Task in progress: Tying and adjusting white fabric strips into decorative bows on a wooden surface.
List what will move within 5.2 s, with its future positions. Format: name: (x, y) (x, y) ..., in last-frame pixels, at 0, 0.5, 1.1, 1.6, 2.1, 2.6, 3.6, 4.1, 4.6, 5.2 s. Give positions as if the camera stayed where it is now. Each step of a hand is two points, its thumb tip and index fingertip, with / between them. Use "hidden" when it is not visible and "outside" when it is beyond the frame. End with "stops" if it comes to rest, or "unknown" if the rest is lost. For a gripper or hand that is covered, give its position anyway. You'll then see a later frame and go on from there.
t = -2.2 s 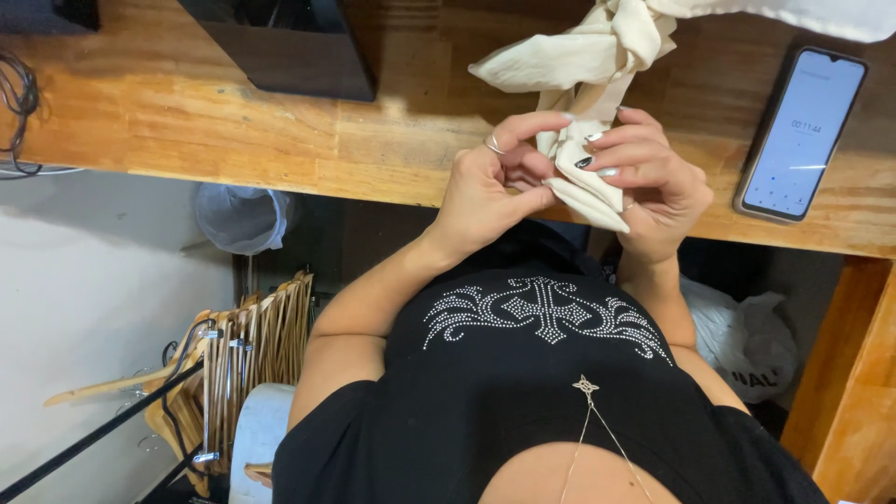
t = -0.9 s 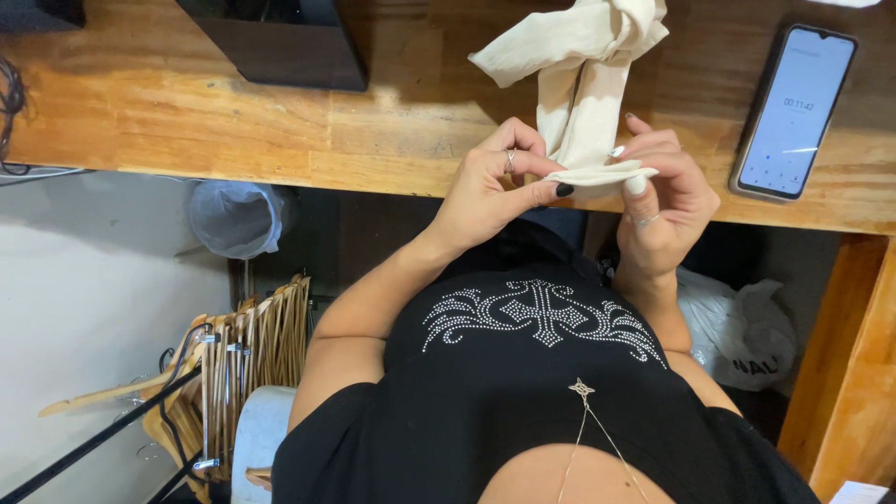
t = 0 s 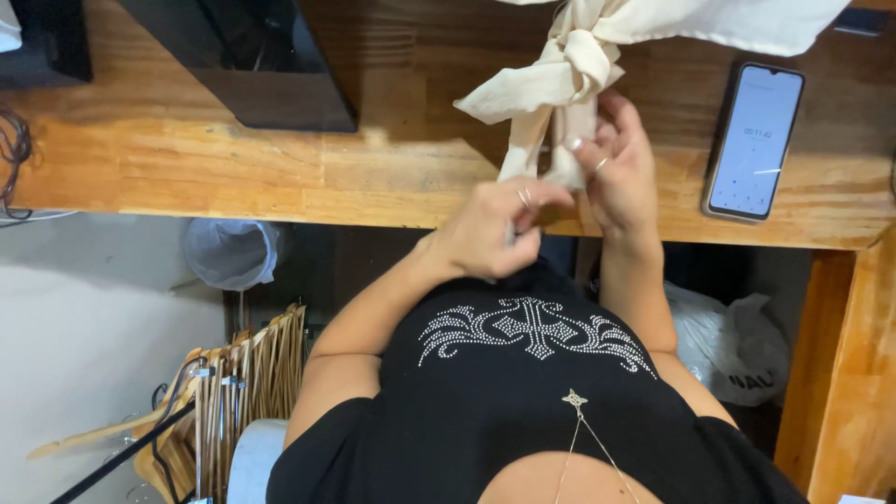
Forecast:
white fabric tie strips: (560, 81) (583, 75) (582, 85) (568, 91) (578, 85) (552, 128) (538, 101) (588, 85) (543, 139) (586, 104)
left hand: (532, 231)/(564, 207) (382, 108)/(380, 107) (69, 213)/(58, 213) (460, 139)/(448, 116) (465, 154)/(459, 141) (553, 235)/(531, 212) (511, 138)/(522, 155) (524, 229)/(486, 161) (549, 231)/(515, 204) (556, 120)/(598, 53)
right hand: (573, 139)/(597, 92) (786, 99)/(776, 82) (818, 135)/(808, 99) (590, 108)/(626, 66) (566, 132)/(586, 87) (583, 207)/(605, 173) (592, 152)/(568, 122) (666, 66)/(642, 48) (544, 106)/(516, 106) (598, 133)/(632, 130)

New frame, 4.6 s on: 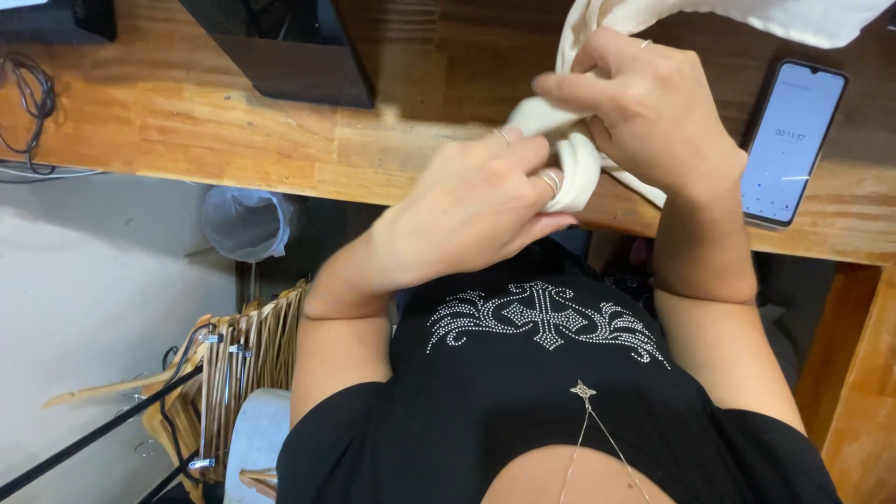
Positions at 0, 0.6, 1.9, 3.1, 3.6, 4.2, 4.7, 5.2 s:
white fabric tie strips: (571, 119) (620, 81) (614, 47) (620, 39) (600, 62) (577, 70) (633, 67) (585, 100)
left hand: (568, 216)/(535, 185) (587, 97)/(639, 24) (598, 49)/(601, 21) unknown
right hand: (574, 84)/(545, 82) (629, 115)/(667, 114) (627, 65)/(622, 59) (683, 59)/(694, 98) (741, 58)/(708, 42) (595, 84)/(598, 74) (709, 74)/(711, 66) (628, 76)/(628, 64)

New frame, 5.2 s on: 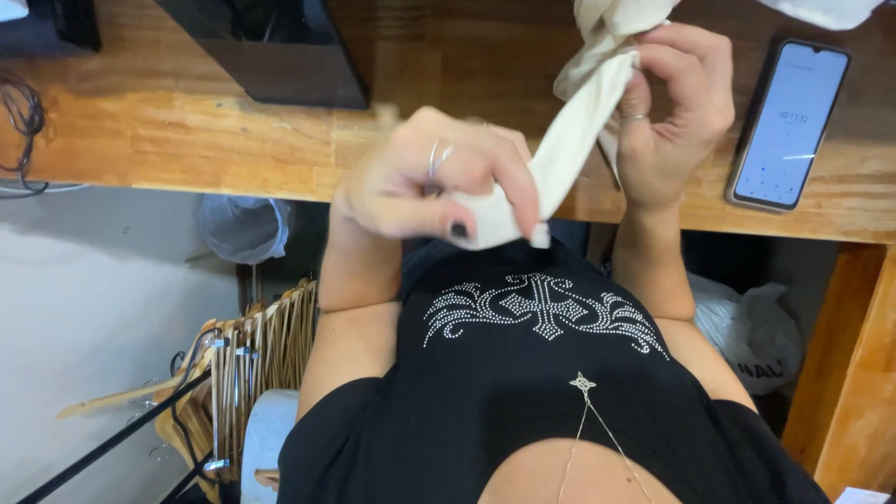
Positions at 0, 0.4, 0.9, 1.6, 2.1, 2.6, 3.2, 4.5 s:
white fabric tie strips: (588, 98) (567, 95) (557, 85) (630, 64) (606, 124) (551, 108) (538, 83) (585, 106)
left hand: (474, 219)/(451, 219) (502, 225)/(477, 209) (475, 142)/(442, 100) (386, 67)/(374, 93) (569, 181)/(573, 94) (536, 114)/(567, 75) (521, 199)/(535, 171) (607, 60)/(632, 14)
right hand: (629, 69)/(628, 55) (603, 62)/(622, 10) (578, 85)/(601, 74) (857, 151)/(866, 119) (739, 194)/(716, 199) (609, 128)/(589, 73) (585, 56)/(559, 41) (618, 98)/(639, 49)

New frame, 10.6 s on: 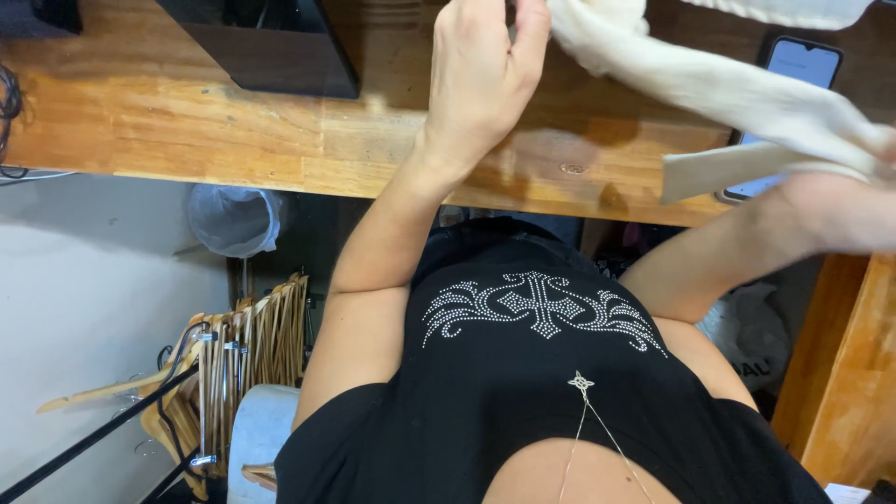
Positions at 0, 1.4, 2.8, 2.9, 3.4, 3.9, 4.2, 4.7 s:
white fabric tie strips: (637, 59) (607, 65) (564, 117) (565, 111) (591, 121) (604, 73) (560, 112) (577, 67)
left hand: outside/(513, 15) (492, 140)/(458, 100) (566, 272)/(595, 211) (581, 217)/(596, 130) (544, 142)/(553, 113) (549, 228)/(562, 203) (531, 195)/(506, 213) (615, 17)/(559, 6)
right hand: outside (641, 91)/(664, 74) (598, 178)/(594, 165) (579, 193)/(577, 165) (705, 96)/(690, 82) (613, 35)/(620, 57) (561, 76)/(529, 75) (595, 62)/(614, 67)

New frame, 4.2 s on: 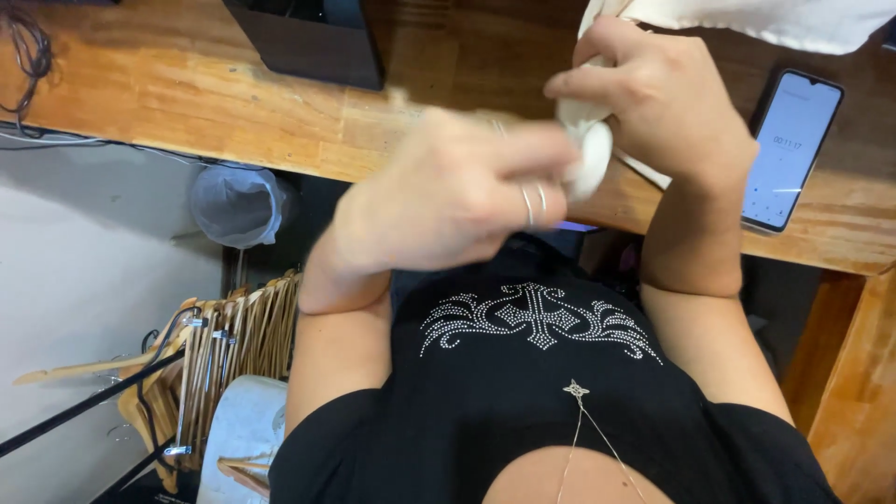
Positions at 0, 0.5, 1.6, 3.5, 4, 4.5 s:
white fabric tie strips: (588, 119) (609, 78) (633, 15) (631, 23) (638, 24) (624, 36)
left hand: (561, 189)/(536, 204) (655, 29)/(601, 17) (561, 24)/outside unknown
right hand: (587, 90)/(557, 86) (622, 78)/(640, 83) (679, 53)/(634, 55) (655, 54)/(665, 70) (627, 85)/(636, 110) (662, 76)/(669, 65)

